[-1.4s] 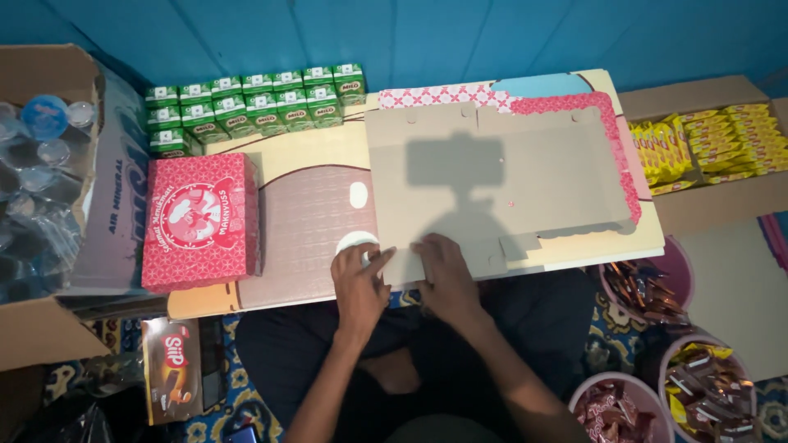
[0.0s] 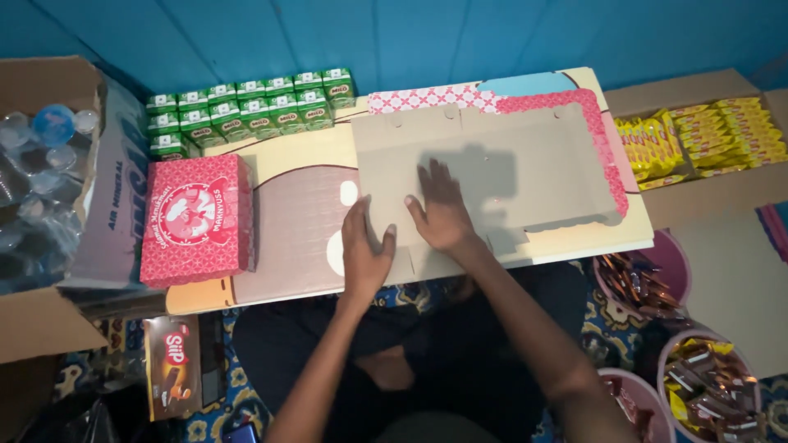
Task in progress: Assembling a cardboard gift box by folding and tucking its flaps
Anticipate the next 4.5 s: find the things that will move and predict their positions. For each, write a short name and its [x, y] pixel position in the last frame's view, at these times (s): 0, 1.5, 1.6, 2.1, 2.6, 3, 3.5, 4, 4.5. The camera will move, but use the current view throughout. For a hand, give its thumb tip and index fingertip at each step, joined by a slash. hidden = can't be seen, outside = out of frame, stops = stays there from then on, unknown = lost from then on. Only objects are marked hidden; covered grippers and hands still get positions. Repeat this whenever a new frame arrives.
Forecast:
left hand: [390, 228]/[367, 198] [387, 184]/[375, 164] [383, 184]/[372, 164] [370, 186]/[362, 168] [381, 186]/[361, 162] [384, 193]/[361, 155] [388, 192]/[365, 148] [389, 195]/[362, 149] [401, 181]/[377, 142]
right hand: [407, 199]/[421, 167] [400, 184]/[399, 150] [400, 184]/[399, 149] [400, 184]/[400, 149] [403, 181]/[398, 149] [402, 181]/[396, 149] [401, 180]/[392, 149] [401, 182]/[389, 142] [401, 182]/[388, 143]

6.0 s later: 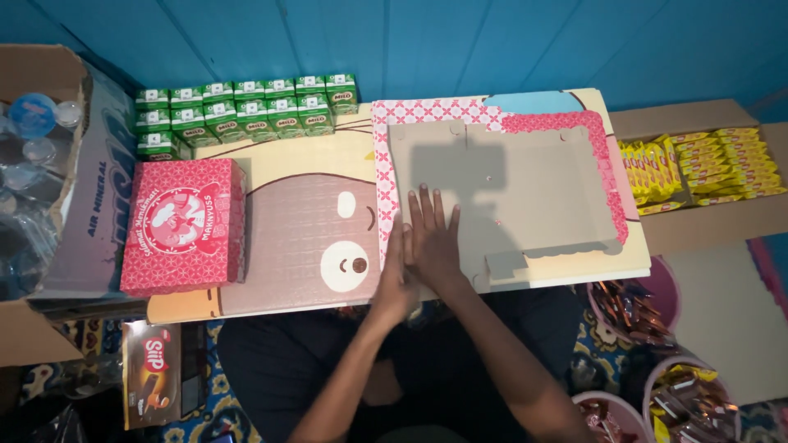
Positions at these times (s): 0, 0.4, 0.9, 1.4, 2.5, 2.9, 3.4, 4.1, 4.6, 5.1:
left hand: [414, 278]/[391, 217] [395, 265]/[371, 212] [382, 196]/[363, 158] [422, 197]/[408, 149] [400, 287]/[383, 231] [399, 287]/[386, 233] [433, 290]/[409, 232] [401, 205]/[368, 165] [400, 204]/[364, 164] [425, 211]/[406, 164]
right hand: [406, 228]/[410, 194] [399, 205]/[407, 174] [400, 167]/[397, 133] [404, 173]/[398, 145] [400, 171]/[405, 144] [406, 223]/[411, 192] [410, 231]/[417, 199] [407, 223]/[415, 193] [402, 189]/[401, 155] [407, 194]/[400, 162]

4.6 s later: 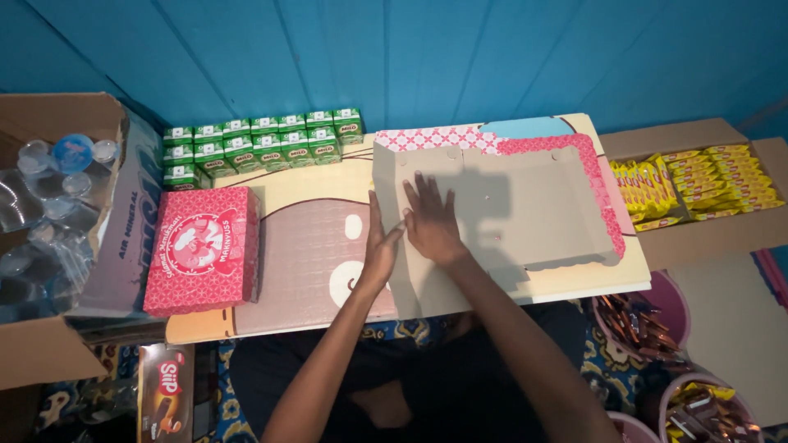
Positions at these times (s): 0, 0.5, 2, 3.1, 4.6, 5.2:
flat cardboard gift box blank: [490, 225] [492, 225] [497, 235] [511, 231] stops
left hand: [405, 227]/[370, 190] [430, 233]/[410, 190] [408, 250]/[405, 241] [413, 236]/[416, 235] [388, 239]/[395, 250] [388, 231]/[398, 239]
right hand: [407, 212]/[406, 181] [412, 218]/[405, 188] [413, 318]/[431, 289] [469, 305]/[460, 307] [452, 340]/[449, 319] [469, 329]/[460, 317]

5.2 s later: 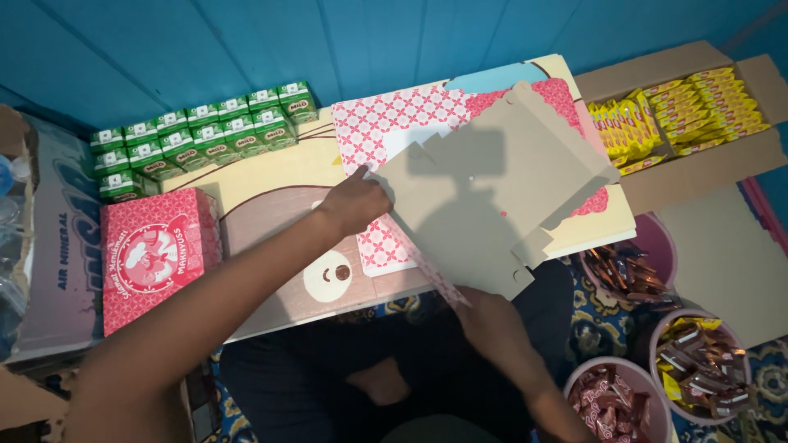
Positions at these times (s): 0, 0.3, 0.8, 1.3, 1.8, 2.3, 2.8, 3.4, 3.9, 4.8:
flat cardboard gift box blank: [488, 196] [487, 196] [485, 196] [488, 196] [487, 197] [467, 204] [427, 215] [421, 222] [419, 221] [414, 217]
left hand: [360, 211]/[371, 218] [370, 213]/[383, 210] [351, 216]/[363, 226] [372, 219]/[396, 206] [368, 226]/[386, 211] [346, 238]/[362, 202] [309, 273]/[307, 253] [308, 264]/[298, 244] [434, 199]/[416, 170] unknown
right hand: [455, 302]/[445, 290] [460, 295]/[455, 282] [441, 328]/[438, 301] [457, 297]/[453, 286] [454, 298]/[454, 284] [408, 311]/[399, 273] [320, 324]/[330, 263] [428, 311]/[430, 288] [540, 246]/[548, 241] [531, 211]/[553, 194]

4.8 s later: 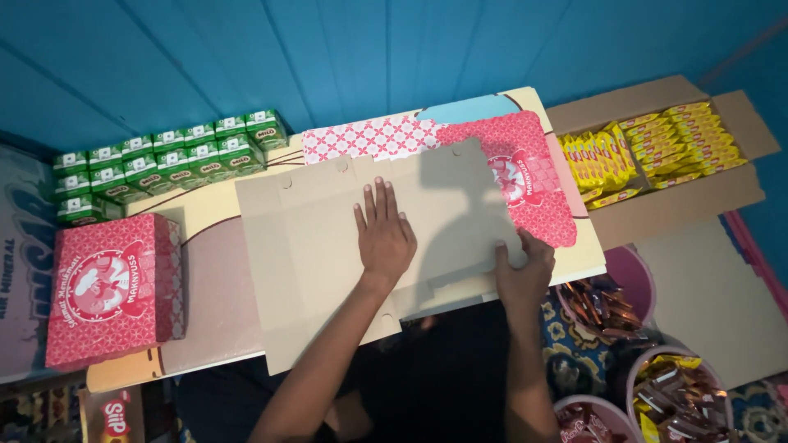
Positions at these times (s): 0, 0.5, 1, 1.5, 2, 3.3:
right hand: [499, 246]/[521, 229] [499, 246]/[519, 227] [477, 246]/[493, 246] [475, 260]/[492, 249] [457, 264]/[483, 246] [449, 273]/[479, 256]

